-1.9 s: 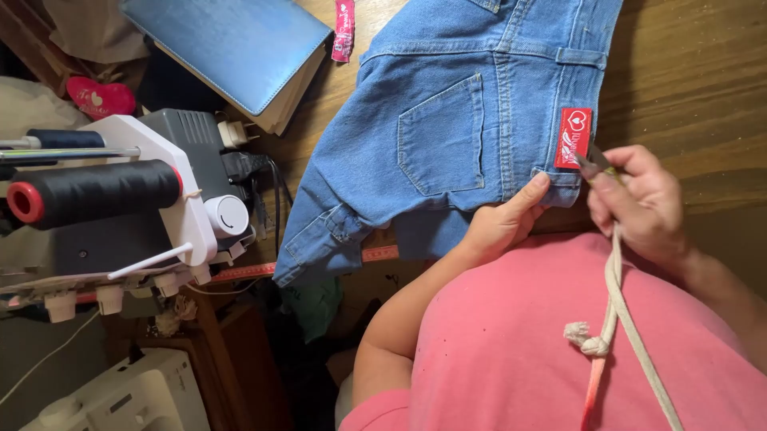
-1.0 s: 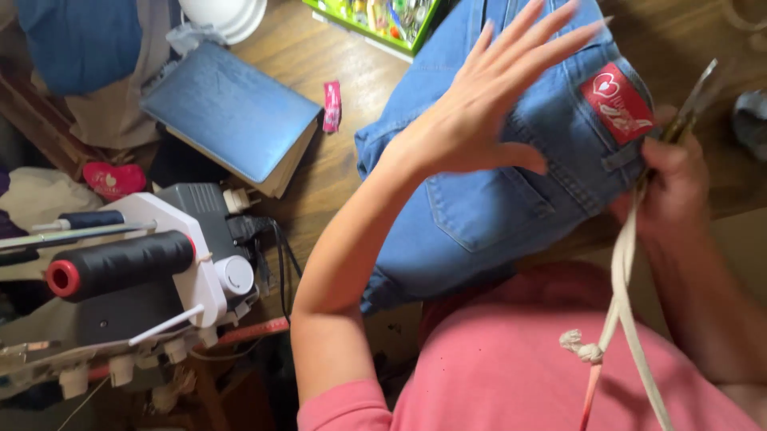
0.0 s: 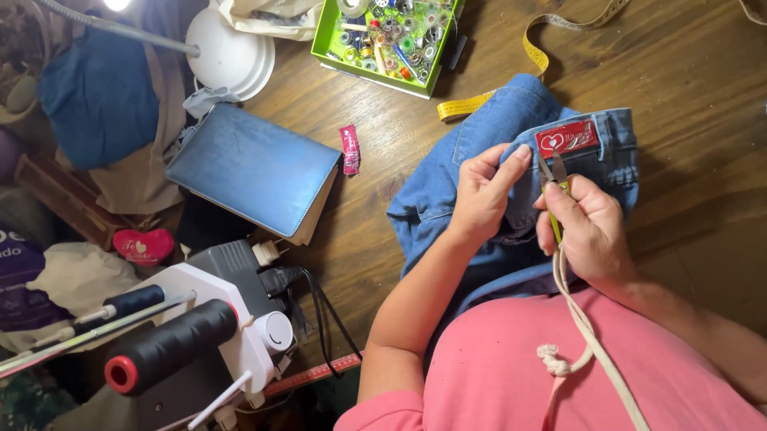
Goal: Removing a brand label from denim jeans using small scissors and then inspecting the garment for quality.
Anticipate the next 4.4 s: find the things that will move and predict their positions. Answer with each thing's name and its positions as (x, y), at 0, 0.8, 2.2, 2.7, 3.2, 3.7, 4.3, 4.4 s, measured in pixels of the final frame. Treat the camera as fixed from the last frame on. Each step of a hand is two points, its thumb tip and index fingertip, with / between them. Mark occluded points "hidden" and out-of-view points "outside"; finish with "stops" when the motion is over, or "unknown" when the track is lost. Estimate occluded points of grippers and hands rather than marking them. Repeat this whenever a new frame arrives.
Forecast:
small yellow thread snips: (557, 186) (568, 189) (582, 197) (597, 197) (592, 201) (611, 200) (605, 202) (612, 198)
red brand label with white heart: (567, 138) (582, 150) (584, 160) (592, 162) (590, 167) (594, 173) (581, 173) (583, 179)
left hand: (525, 151)/(524, 174) (540, 163)/(546, 172) (550, 173)/(559, 176) (550, 178)/(561, 178) (562, 190)/(570, 182) (561, 196)/(569, 196) (565, 182)/(562, 199) (568, 192)/(566, 206)
right hand: (550, 188)/(543, 210) (562, 190)/(549, 214) (571, 198)/(562, 222) (589, 208)/(575, 229) (582, 201)/(570, 223) (597, 201)/(582, 224) (590, 209)/(579, 230) (600, 201)/(588, 227)

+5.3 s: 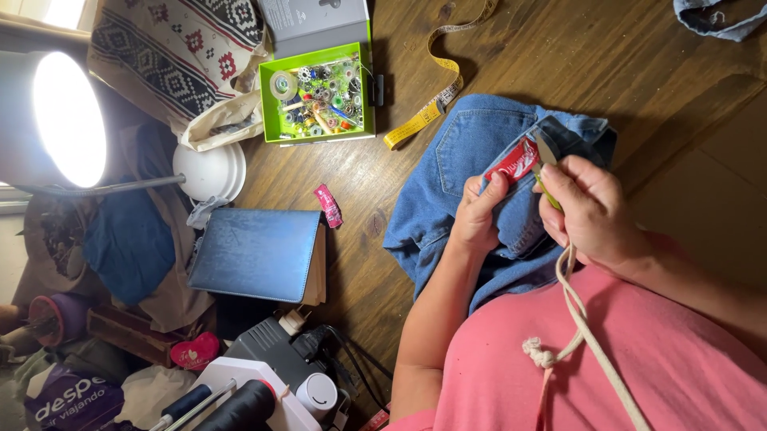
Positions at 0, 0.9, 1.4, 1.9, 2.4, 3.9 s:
blue denim jeans: (497, 192) (493, 189) (498, 192) (502, 200) (495, 201) (498, 225)
small yellow thread snips: (548, 168) (539, 181) (595, 198) (593, 252) stops
red brand label with white heart: (513, 164) (501, 173) (525, 158) (573, 31) outside outside
left hand: (501, 176)/(521, 183) (509, 175)/(502, 192) (522, 198)/(508, 162) (517, 181)/(509, 149) (489, 156)/(475, 187) (575, 208)/(540, 205)
right hand: (545, 168)/(542, 194) (534, 188)/(534, 211) (574, 212)/(612, 218) (587, 39)/(606, 31) (557, 143)/(544, 131) (616, 207)/(622, 195)

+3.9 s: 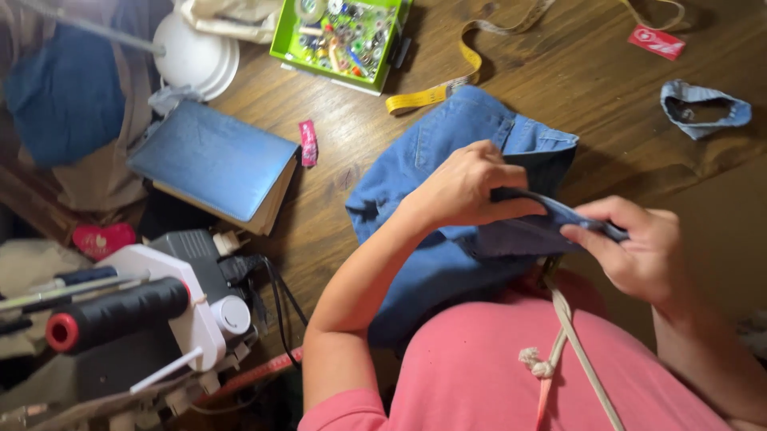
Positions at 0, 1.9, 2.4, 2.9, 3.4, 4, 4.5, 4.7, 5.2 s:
blue denim jeans: (467, 210) (526, 231) (475, 189) (480, 177) (478, 178) (478, 178) (478, 178) (478, 178) (491, 175)
yellow measuring tape: (472, 57) (472, 57) (472, 57) (472, 57) (467, 62) (472, 46) (470, 39) stops
left hand: (541, 210)/(512, 200) (366, 184)/(363, 185) (370, 138)/(368, 142) (441, 150)/(419, 135) (463, 164)/(437, 141) (462, 165)/(437, 142) (469, 165)/(450, 135) (470, 163)/(449, 133) (388, 138)/(365, 137)
right hand: (567, 229)/(576, 220) (637, 15)/(684, 43) (553, 47)/(553, 44) (452, 117)/(451, 101) (443, 110)/(448, 114) (449, 74)/(443, 76) (489, 82)/(504, 86) (501, 76)/(513, 79) (564, 58)/(555, 43)

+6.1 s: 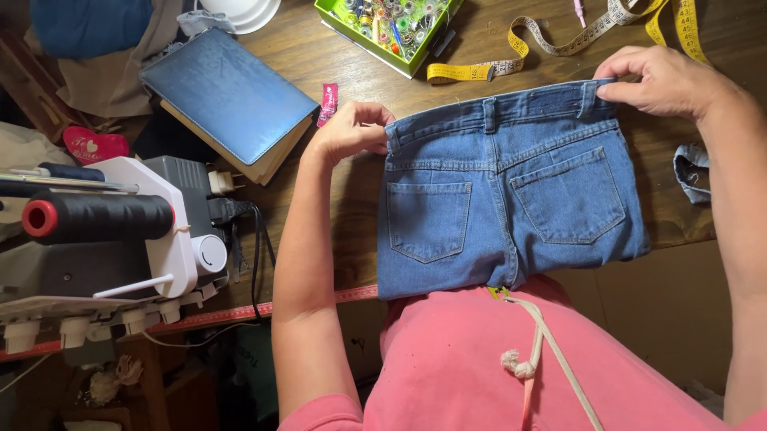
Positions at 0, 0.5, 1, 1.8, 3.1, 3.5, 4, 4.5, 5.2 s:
blue denim jeans: (509, 192) (521, 168) (522, 88) (513, 162) (501, 162) (494, 168) (488, 167) (493, 159) (495, 163)
small yellow thread snips: (497, 292) (497, 292) (497, 292) (497, 292) (540, 298) (615, 284) (595, 195) (632, 220) (599, 237)
left hand: (384, 138)/(389, 136) (364, 92)/(364, 91) outside (565, 184)/(568, 183) (567, 190)/(576, 188) (568, 200)/(579, 198) (574, 203)/(577, 202) (564, 197)/(577, 196) (569, 204)/(576, 204)

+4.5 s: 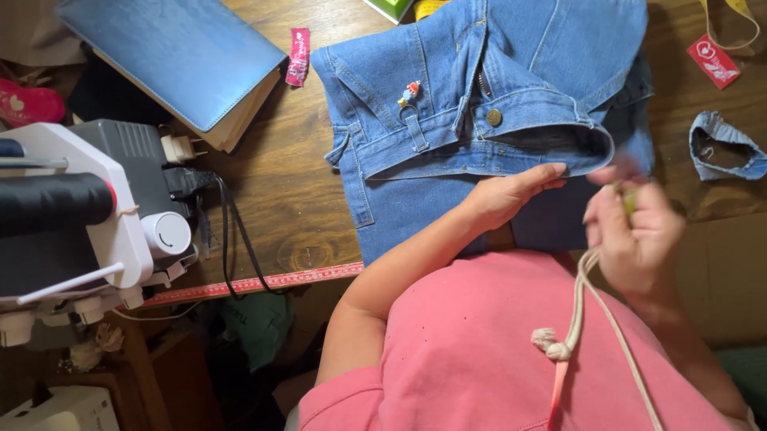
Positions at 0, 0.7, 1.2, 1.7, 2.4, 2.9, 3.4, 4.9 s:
small yellow thread snips: (626, 198) (585, 215) (583, 213) (579, 215) (581, 216) (582, 212) (588, 218) (583, 214)
left hand: (556, 170)/(570, 167) (561, 179)/(569, 179) (564, 181)/(570, 177) (563, 180)/(571, 177) (566, 181)/(574, 180) (569, 184)/(570, 197) (566, 185)/(573, 183) (569, 185)/(574, 183)
right hand: (607, 187)/(591, 183) (589, 193)/(569, 217) (580, 195)/(572, 219) (580, 197)/(567, 223) (581, 194)/(571, 223) (581, 191)/(572, 221) (589, 198)/(572, 226) (588, 194)/(571, 221)

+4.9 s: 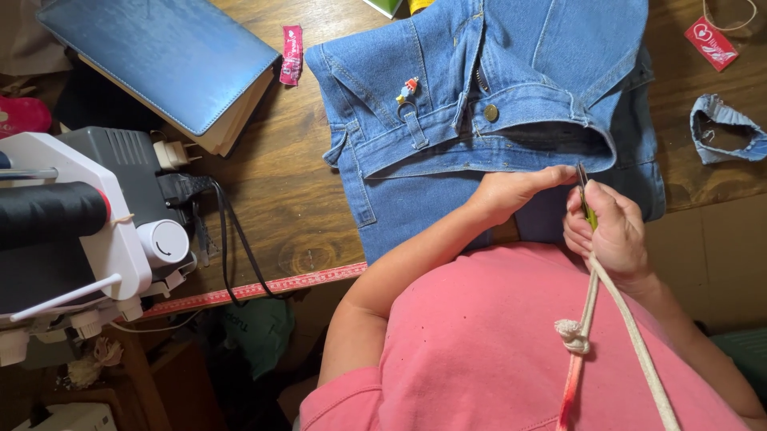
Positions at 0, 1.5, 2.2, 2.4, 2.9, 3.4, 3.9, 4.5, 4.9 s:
small yellow thread snips: (586, 200) (591, 198) (597, 193) (589, 193) (591, 193) (594, 194) (618, 196) (625, 145) (588, 193)
left hand: (570, 173)/(574, 170) (566, 164)/(572, 162) (569, 166)/(573, 163) (570, 165)/(577, 164) (571, 169)/(572, 167) (571, 170)/(571, 171) (569, 157)/(570, 155) (554, 154)/(554, 142) (554, 149)/(554, 144)
right hand: (590, 180)/(574, 208) (594, 175)/(576, 207) (597, 171)/(584, 203) (595, 171)/(576, 199) (589, 171)/(580, 203) (596, 173)/(582, 203) (595, 199)/(604, 223) (633, 109)/(607, 144) (603, 180)/(571, 205)

